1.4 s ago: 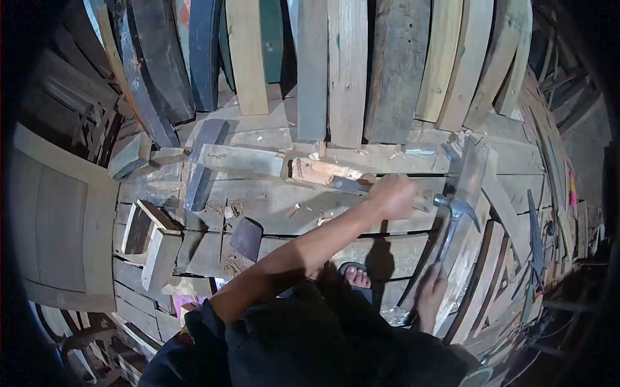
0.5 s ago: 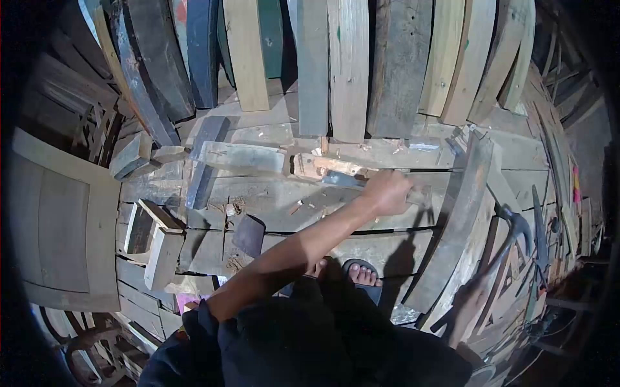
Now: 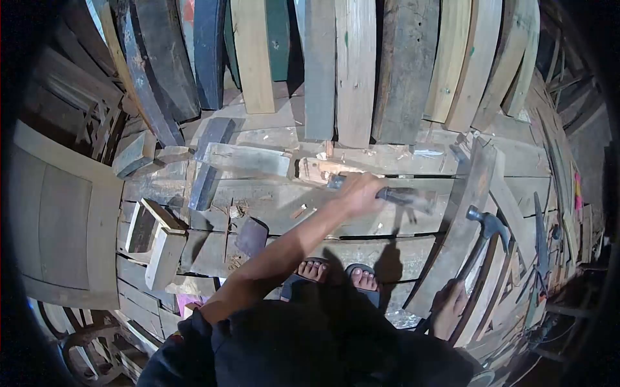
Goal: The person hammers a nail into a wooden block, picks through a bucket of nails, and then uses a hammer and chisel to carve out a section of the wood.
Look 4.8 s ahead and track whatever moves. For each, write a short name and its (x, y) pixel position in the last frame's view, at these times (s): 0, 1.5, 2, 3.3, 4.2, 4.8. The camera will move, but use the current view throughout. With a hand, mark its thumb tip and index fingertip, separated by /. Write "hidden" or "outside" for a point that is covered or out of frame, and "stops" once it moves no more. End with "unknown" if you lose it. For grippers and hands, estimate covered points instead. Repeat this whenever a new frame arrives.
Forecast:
claw hammer: (471, 261) (423, 240) (454, 189) (442, 235) (507, 262) (516, 273)
left hand: (386, 204)/(385, 193) (383, 190)/(383, 177) (390, 190)/(388, 178) (395, 197)/(397, 187) (411, 203)/(409, 185) (411, 205)/(410, 188)
right hand: (463, 280)/(449, 289) (419, 251)/(408, 264) (441, 191)/(436, 202) (440, 243)/(430, 258) (504, 274)/(487, 278) (506, 282)/(492, 283)

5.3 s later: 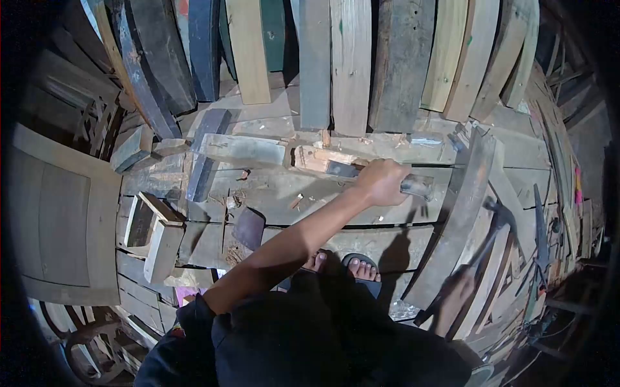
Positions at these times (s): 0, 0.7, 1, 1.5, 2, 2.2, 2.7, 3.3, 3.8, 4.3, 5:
claw hammer: (479, 255) (494, 261) (431, 243) (472, 251) (488, 248) (482, 246) (521, 257) (525, 250) (503, 254) (465, 246) (503, 258)
wood chisel with worn handle: (378, 178) (374, 177) (371, 177) (371, 175) (353, 181) (383, 180) (378, 171) (377, 170) (376, 172) (374, 173) (369, 170)
left hand: (402, 194)/(401, 180) (402, 191)/(399, 177) (398, 193)/(395, 178) (394, 189)/(391, 176) (381, 202)/(382, 183) (405, 199)/(410, 180) (404, 185)/(401, 170) (403, 183)/(398, 167) (409, 186)/(401, 168) (404, 190)/(403, 167) (409, 197)/(392, 168)
right hand: (469, 269)/(456, 278) (486, 271)/(472, 277) (426, 255)/(415, 263) (452, 262)/(437, 268) (482, 258)/(467, 267) (477, 255)/(463, 265) (504, 268)/(496, 266) (514, 263)/(500, 258) (499, 269)/(485, 267) (462, 256)/(450, 266) (501, 266)/(486, 268)

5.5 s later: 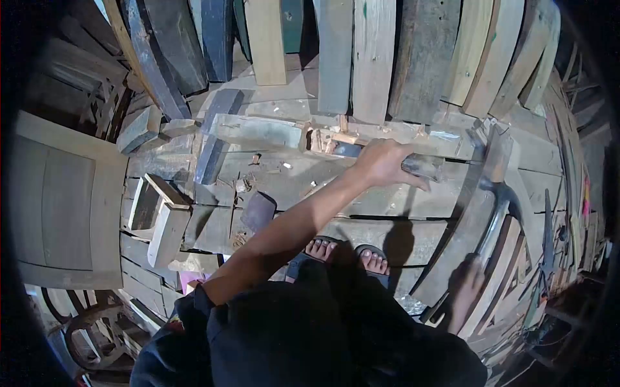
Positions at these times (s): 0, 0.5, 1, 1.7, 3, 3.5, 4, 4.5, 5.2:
claw hammer: (486, 244) (449, 234) (494, 246) (551, 280) (522, 261) (521, 250) (514, 250) (484, 227) (512, 244)
wood chisel with worn handle: (387, 160) (376, 164) (404, 169) (412, 157) (407, 160) (402, 140) (407, 153) (406, 154) (403, 158)
left hand: (420, 189)/(412, 155) (415, 198)/(401, 167) (435, 193)/(432, 167) (428, 166)/(427, 153) (423, 175)/(429, 158) (422, 148)/(427, 131) (424, 161)/(421, 148) (419, 165)/(421, 152) (413, 168)/(417, 156)
right hand: (479, 259)/(467, 263) (447, 244)/(434, 255) (492, 254)/(478, 257) (543, 279)/(530, 270) (515, 266)/(499, 262) (514, 264)/(501, 267) (513, 271)/(500, 269) (483, 239)/(467, 250) (505, 256)/(490, 262)

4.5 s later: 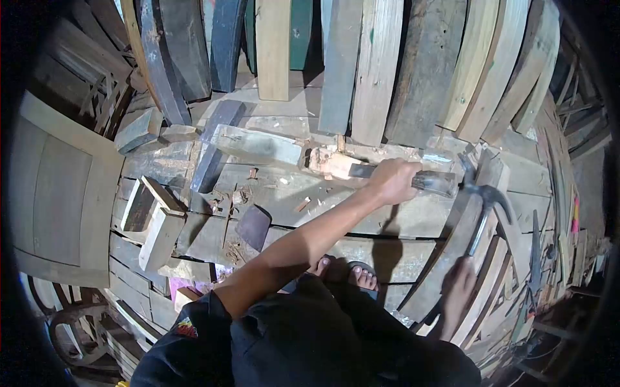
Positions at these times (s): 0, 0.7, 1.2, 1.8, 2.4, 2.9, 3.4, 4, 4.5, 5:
claw hammer: (472, 247) (498, 262) (481, 253) (483, 262) (490, 258) (453, 252) (496, 269) (456, 233) (468, 246) (462, 251)
wood chisel with worn handle: (400, 177) (397, 180) (392, 180) (387, 177) (382, 175) (378, 178) (371, 166) (394, 190) (416, 186) (424, 181)
left hand: (412, 187)/(415, 175) (406, 190)/(411, 179) (404, 192)/(411, 179) (401, 187)/(401, 177) (392, 185)/(394, 173) (390, 188)/(391, 176) (393, 175)/(396, 161) (417, 212)/(410, 189) (438, 200)/(436, 184) (442, 194)/(445, 178)
right hand: (470, 258)/(455, 268) (491, 273)/(476, 279) (473, 267)/(460, 272) (477, 272)/(462, 283) (480, 273)/(465, 274) (453, 263)/(438, 274) (494, 277)/(478, 284) (462, 245)/(446, 254) (472, 251)/(455, 262) (467, 256)/(451, 268)

